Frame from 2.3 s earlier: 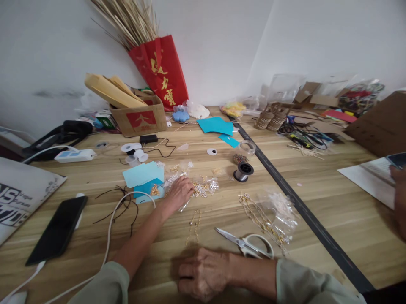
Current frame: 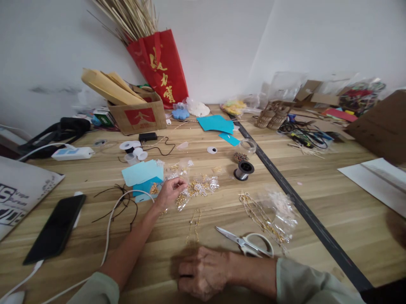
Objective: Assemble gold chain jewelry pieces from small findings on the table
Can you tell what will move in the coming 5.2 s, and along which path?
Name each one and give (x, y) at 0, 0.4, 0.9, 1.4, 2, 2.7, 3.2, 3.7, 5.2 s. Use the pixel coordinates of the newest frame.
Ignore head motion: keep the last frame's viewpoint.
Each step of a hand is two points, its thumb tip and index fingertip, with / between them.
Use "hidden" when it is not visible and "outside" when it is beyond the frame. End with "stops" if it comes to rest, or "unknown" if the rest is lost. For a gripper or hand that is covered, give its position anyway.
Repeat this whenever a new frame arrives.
small gold finding: (187, 184) (188, 188) (183, 207) (182, 232) (189, 245) (186, 244) (182, 250) (169, 256) hidden
left hand: (188, 185)/(187, 187) (190, 187)/(187, 189) (185, 214)/(181, 212) (183, 236)/(181, 233) (182, 245)/(186, 252) (183, 247)/(186, 248) (174, 253)/(175, 254) (161, 254)/(164, 259) (198, 226)/(204, 211)
right hand: (186, 288)/(188, 286) (186, 290)/(188, 286) (184, 290)/(188, 288) (190, 252)/(183, 239) (188, 249)/(191, 260) (189, 242)/(189, 246) (190, 252)/(190, 254) (184, 263)/(187, 263) (235, 203)/(231, 199)

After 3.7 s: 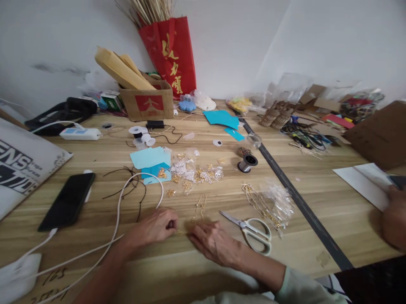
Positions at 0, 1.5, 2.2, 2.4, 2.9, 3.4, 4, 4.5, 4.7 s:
left hand: (169, 230)/(172, 234) (207, 205)/(212, 194) (213, 205)/(215, 214) (206, 204)/(210, 197) (216, 214)/(219, 201) (209, 201)/(211, 202) (193, 196)/(194, 200) (182, 194)/(183, 198) (181, 195)/(184, 199)
right hand: (191, 238)/(193, 238) (241, 187)/(236, 185) (228, 207)/(228, 211) (228, 205)/(227, 210) (227, 207)/(226, 210) (228, 208)/(228, 211) (234, 205)/(233, 210) (236, 202)/(235, 207) (235, 204)/(234, 207)

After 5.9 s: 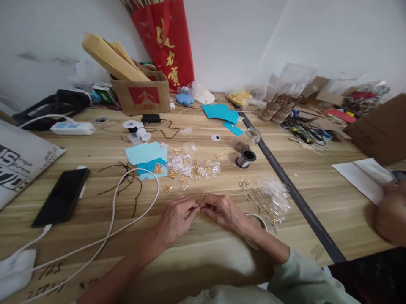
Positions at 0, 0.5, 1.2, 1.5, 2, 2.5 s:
thin gold beaded chain piece: (199, 211) (200, 206) (200, 203) stops
left hand: (197, 207)/(198, 212) (199, 217)/(197, 222) (199, 215)/(198, 222) (194, 211)/(195, 218) (191, 210)/(191, 215) (192, 209)/(192, 214)
right hand: (202, 209)/(200, 211) (208, 211)/(208, 215) (209, 213)/(207, 217) (206, 212)/(205, 216) (200, 215)/(200, 219) (200, 215)/(200, 217)

